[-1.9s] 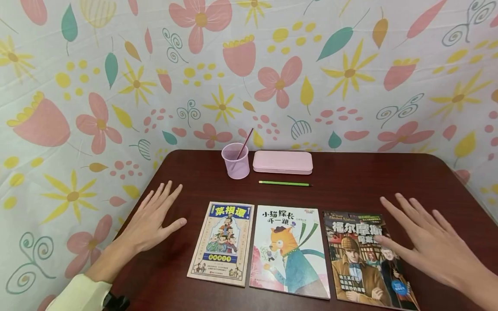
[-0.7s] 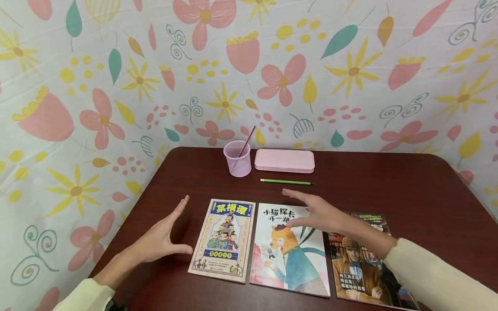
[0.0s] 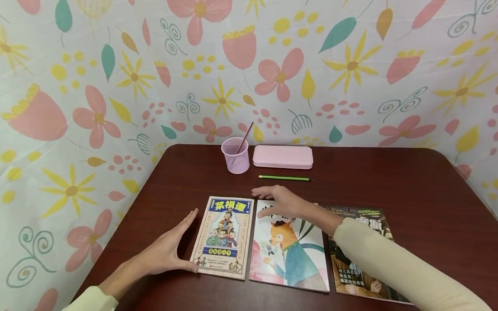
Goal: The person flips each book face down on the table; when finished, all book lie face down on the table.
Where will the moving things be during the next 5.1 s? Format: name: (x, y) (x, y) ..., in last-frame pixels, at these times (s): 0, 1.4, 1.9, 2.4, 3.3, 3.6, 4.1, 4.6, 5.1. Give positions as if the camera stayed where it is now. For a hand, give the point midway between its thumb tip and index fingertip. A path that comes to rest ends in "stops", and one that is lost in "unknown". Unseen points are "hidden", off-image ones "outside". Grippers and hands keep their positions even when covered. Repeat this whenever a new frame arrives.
small beige book with a blue and yellow title: (223, 235) (223, 235) (222, 233) (221, 229) (217, 212) (216, 204) (215, 193) (212, 193) (214, 201)
left hand: (208, 238) (212, 244) (211, 241) (206, 238) (196, 229) (192, 223) (182, 214) (177, 211) (182, 219)
right hand: (263, 203) (256, 204) (255, 203) (255, 202) (255, 186) (256, 180) (258, 176) (258, 175) (257, 180)

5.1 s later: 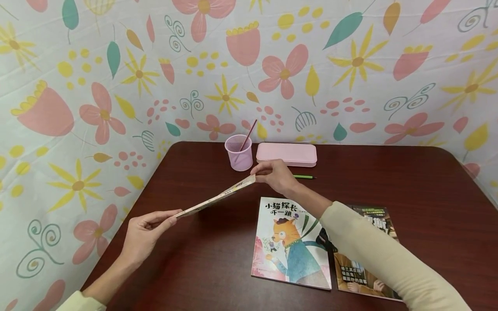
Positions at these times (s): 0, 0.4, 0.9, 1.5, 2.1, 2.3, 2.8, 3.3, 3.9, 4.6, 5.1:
small beige book with a blue and yellow title: (217, 198) (223, 199) (228, 206) (230, 209) (228, 212) (229, 212) (229, 212) (229, 212) (229, 212) (227, 213) (225, 215)
left hand: (185, 215) (192, 226) (202, 233) (210, 244) (212, 246) (212, 245) (203, 218) (204, 203) (208, 208) (208, 213) (209, 219)
right hand: (260, 177) (260, 179) (260, 177) (257, 179) (257, 181) (256, 181) (261, 190) (269, 203) (270, 207) (269, 205) (267, 200)

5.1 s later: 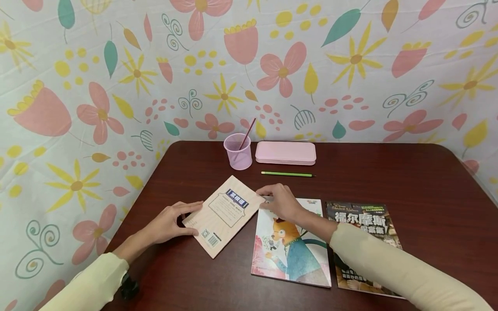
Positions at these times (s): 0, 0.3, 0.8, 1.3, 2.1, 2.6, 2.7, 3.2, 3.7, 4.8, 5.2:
small beige book with a blue and yellow title: (224, 214) (224, 216) (223, 219) (223, 221) (222, 223) stops
left hand: (209, 219) (208, 222) (206, 228) (207, 232) (210, 235) (212, 236) (212, 236) (213, 239) (213, 240) (233, 199) (251, 209)
right hand: (266, 199) (266, 197) (264, 195) (263, 195) (261, 195) (260, 195) (260, 195) (260, 195) (260, 194) (292, 187) (311, 196)

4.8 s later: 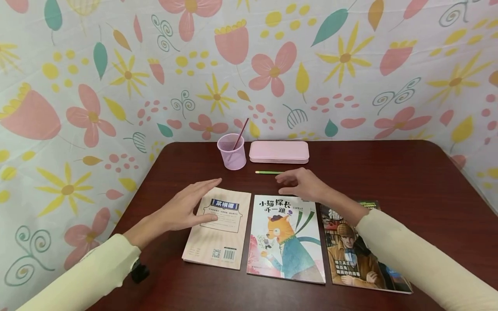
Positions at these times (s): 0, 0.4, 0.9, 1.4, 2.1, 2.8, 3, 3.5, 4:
left hand: (227, 199) (245, 208) (257, 233) (262, 246) (265, 250) (264, 248) (265, 247) (263, 244) (262, 242)
right hand: (286, 186) (304, 194) (315, 197) (319, 200) stops

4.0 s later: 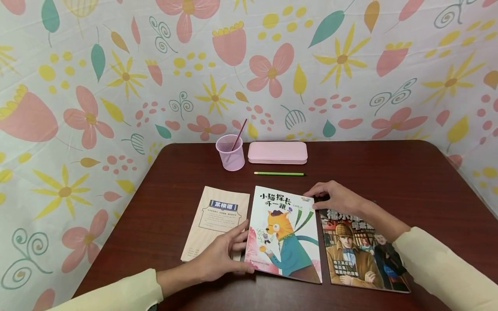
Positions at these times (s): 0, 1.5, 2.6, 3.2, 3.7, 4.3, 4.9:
white picture book with an orange cat cover: (283, 232) (282, 222) (279, 196) (277, 186) (277, 190) (279, 193) (281, 199)
left hand: (261, 242) (262, 245) (247, 218) (241, 208) (240, 208) (238, 214) (242, 223)
right hand: (315, 202) (320, 197) (327, 176) (330, 173) (331, 173) (326, 174) (323, 176)

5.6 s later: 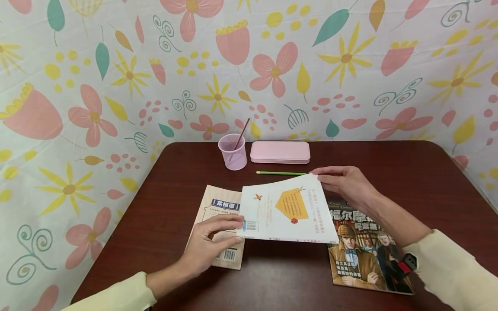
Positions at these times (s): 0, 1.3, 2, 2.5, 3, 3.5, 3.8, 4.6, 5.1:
white picture book with an orange cat cover: (286, 209) (289, 219) (287, 222) (287, 224) stops
left hand: (249, 233) (273, 264) (277, 270) (276, 266) (263, 223) (256, 210) (258, 211) (258, 215) (258, 219)
right hand: (323, 175) (310, 177) (306, 180) (306, 181) (311, 187) (323, 209) (328, 217) stops

